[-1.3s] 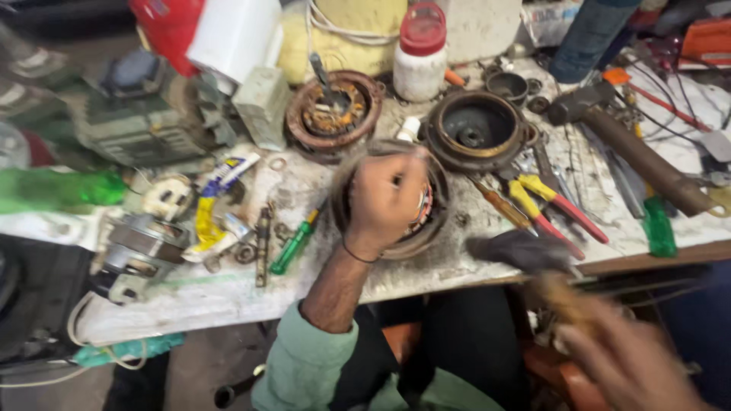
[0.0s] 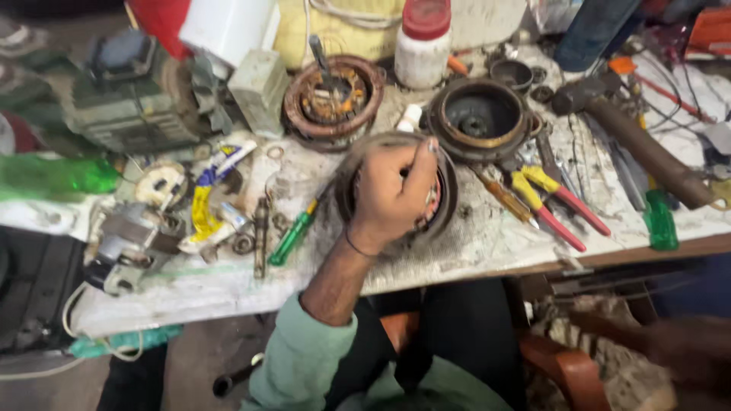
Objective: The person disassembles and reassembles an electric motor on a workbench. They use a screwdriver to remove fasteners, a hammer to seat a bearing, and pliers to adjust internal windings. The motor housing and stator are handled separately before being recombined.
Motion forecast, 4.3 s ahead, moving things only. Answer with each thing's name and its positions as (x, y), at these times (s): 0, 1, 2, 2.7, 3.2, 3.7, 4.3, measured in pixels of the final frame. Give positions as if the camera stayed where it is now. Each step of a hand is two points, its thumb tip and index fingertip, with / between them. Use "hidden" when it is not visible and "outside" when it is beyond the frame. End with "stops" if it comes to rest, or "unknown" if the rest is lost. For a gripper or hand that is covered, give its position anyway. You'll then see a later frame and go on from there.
ball-peen hammer with wooden handle: hidden (512, 255) (639, 248) (603, 222) (595, 227) (589, 231) (530, 253)
dark round motor housing with copper-wound stator and shaft: (396, 192) (392, 181) (394, 200) (411, 223) (411, 223) (414, 222) (412, 214)
left hand: (434, 145)/(427, 184) (447, 146)/(439, 172) (417, 134)/(411, 168) (450, 198)/(425, 178) (432, 211)/(382, 161) (431, 200)/(376, 173) (459, 161)/(436, 199)
right hand: (563, 314)/(561, 281) (555, 318)/(555, 303) (618, 296)/(611, 272) (604, 268)/(606, 253) (593, 269)/(589, 261) (586, 274)/(584, 266) (551, 299)/(559, 288)

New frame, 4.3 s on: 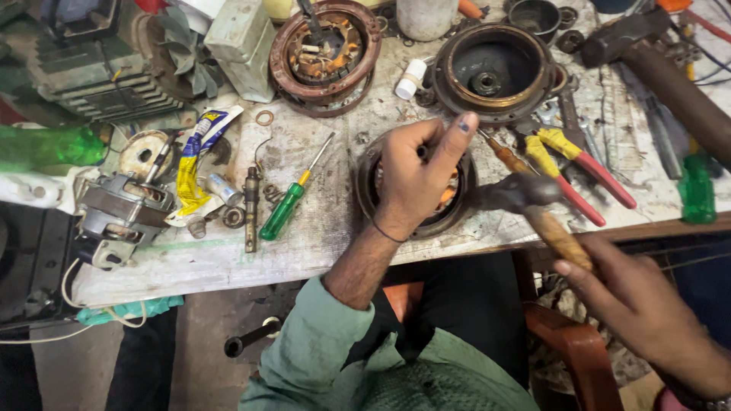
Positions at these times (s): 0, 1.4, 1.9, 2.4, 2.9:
ball-peen hammer with wooden handle: (545, 223) (550, 249) (608, 264) (678, 281) (522, 230)
dark round motor housing with copper-wound stator and shaft: (415, 183) (393, 165) (392, 162) (402, 161) (398, 153)
left hand: (469, 122)/(442, 166) (423, 88)/(414, 138) (431, 92)/(415, 141) (450, 100)/(427, 150) (484, 127)/(452, 163)
right hand: (565, 271)/(574, 260) (569, 288)/(568, 265) (587, 294)/(587, 267) (568, 294)/(578, 272) (554, 281)/(558, 265)

